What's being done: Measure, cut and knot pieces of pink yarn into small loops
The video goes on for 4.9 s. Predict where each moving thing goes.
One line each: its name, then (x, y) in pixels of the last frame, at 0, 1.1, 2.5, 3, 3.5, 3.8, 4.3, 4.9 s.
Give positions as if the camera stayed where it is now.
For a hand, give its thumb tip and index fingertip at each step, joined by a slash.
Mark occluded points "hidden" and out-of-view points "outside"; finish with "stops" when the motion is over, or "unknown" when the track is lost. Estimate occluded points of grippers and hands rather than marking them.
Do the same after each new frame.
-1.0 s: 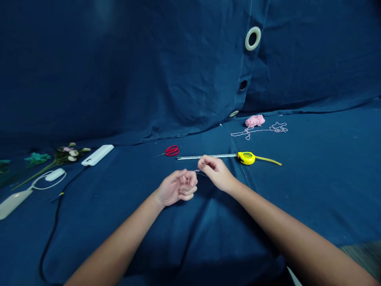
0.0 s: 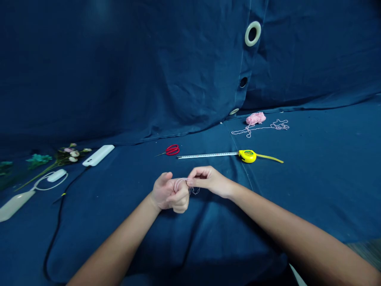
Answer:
small pink yarn loop: (187, 185) (186, 170) (188, 172) (194, 171) (197, 171) (198, 172) (194, 172) (194, 169)
left hand: (171, 173)/(165, 199) (161, 154)/(167, 144) (176, 157)/(172, 174) (195, 167)/(199, 164) (198, 170)/(197, 176) (198, 169)/(199, 175) (186, 165)/(200, 170) (184, 163)/(185, 174)
right hand: (189, 183)/(189, 182) (200, 171)/(206, 175) (194, 171)/(194, 175) (196, 173)/(199, 182) (198, 172)/(204, 179) (199, 170)/(200, 178) (201, 166)/(200, 171) (198, 169)/(198, 173)

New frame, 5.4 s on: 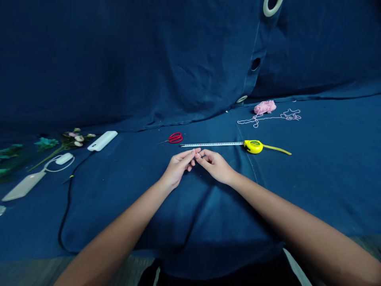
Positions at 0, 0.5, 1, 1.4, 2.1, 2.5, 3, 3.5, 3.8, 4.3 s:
small pink yarn loop: (197, 153) (196, 153) (196, 153) (197, 154) (201, 156) (200, 155) (192, 165) (193, 151) (193, 152) (192, 158)
left hand: (196, 153)/(200, 150) (200, 157)/(202, 153) (199, 156)/(200, 156) (198, 156)/(199, 157) (198, 159)/(194, 165) (197, 155)/(196, 162) (191, 152)/(191, 161) (196, 155)/(198, 158) (196, 155)/(199, 158) (200, 161)/(203, 155)
right hand: (196, 158)/(196, 162) (198, 158)/(197, 160) (201, 158)/(200, 159) (198, 158)/(199, 161) (204, 155)/(204, 157) (203, 155)/(202, 156) (205, 165)/(189, 164) (206, 167)/(191, 149) (204, 165)/(190, 151) (203, 162)/(191, 158)

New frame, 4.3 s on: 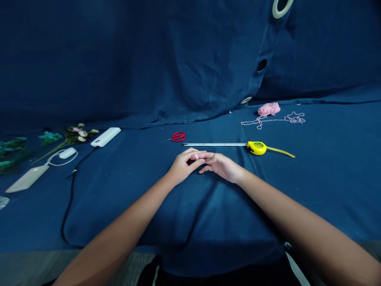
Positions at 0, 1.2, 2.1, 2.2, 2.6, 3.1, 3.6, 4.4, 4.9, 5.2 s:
left hand: (204, 160)/(207, 154) (202, 162)/(202, 160) (203, 161)/(204, 161) (203, 161)/(204, 162) (204, 161)/(204, 160) (202, 159)/(201, 158) (202, 158)/(199, 159) (199, 157)/(196, 159) (200, 160)/(199, 161) (197, 155)/(195, 157)
right hand: (208, 160)/(195, 156) (204, 165)/(192, 160) (201, 165)/(192, 152) (201, 165)/(191, 153) (201, 164)/(192, 155) (201, 165)/(191, 154) (200, 167)/(190, 155) (200, 165)/(191, 154) (204, 159)/(196, 159) (204, 158)/(197, 158)

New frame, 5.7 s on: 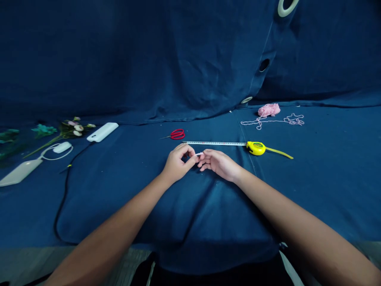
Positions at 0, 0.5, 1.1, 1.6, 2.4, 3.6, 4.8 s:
left hand: (196, 156)/(194, 159) (192, 153)/(191, 156) (196, 156)/(199, 160) (198, 158)/(197, 159) (198, 160)/(201, 164) (205, 168)/(207, 166) (198, 156)/(197, 155)
right hand: (203, 152)/(200, 158) (200, 156)/(198, 156) (202, 155)/(201, 161) (202, 156)/(201, 160) (202, 155)/(203, 159) (205, 152)/(204, 151) (199, 159)/(199, 161)

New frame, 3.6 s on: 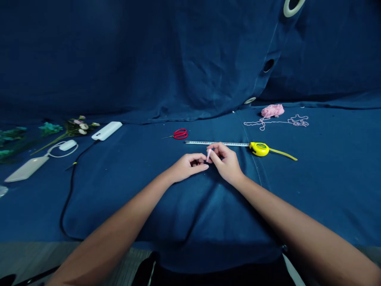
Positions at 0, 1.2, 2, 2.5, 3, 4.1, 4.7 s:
small pink yarn loop: (209, 155) (201, 155) (206, 153) (203, 160) (202, 153) (217, 164) (215, 163)
left hand: (208, 168)/(210, 165) (201, 155)/(200, 155) (204, 156)/(207, 162) (201, 161)/(203, 164) (202, 156)/(203, 160) (215, 173)/(214, 150) (216, 170)/(210, 157)
right hand: (209, 152)/(207, 151) (202, 159)/(202, 160) (208, 151)/(208, 155) (206, 161)/(204, 162) (207, 164)/(196, 150) (218, 176)/(202, 161) (216, 178)/(201, 158)

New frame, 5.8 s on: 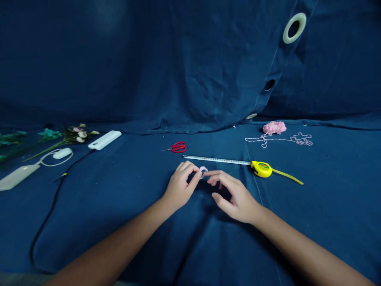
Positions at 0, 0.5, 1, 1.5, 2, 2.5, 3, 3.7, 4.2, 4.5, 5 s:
small pink yarn loop: (202, 171) (211, 170) (213, 184) (218, 184) (184, 157) (167, 153) (153, 149) stops
long strand of the pink yarn skein: (278, 139) (278, 139) (278, 139) (278, 139) (278, 139) (280, 138) (275, 141) (249, 148) (237, 142) (259, 153) (235, 168)
left hand: (201, 173)/(201, 176) (199, 175)/(201, 168) (211, 183)/(213, 178) (214, 193)/(210, 193) (180, 157)/(181, 160) (169, 152)/(164, 144) (177, 156)/(177, 149) (204, 184)/(205, 185) (165, 146)/(161, 155) (169, 149)/(168, 157) (185, 160)/(182, 168)
right hand: (215, 196)/(207, 185) (216, 209)/(199, 184) (212, 220)/(191, 190) (208, 218)/(199, 175) (213, 196)/(201, 182) (257, 145)/(256, 141) (243, 135)/(241, 138) (196, 153)/(196, 161) unknown

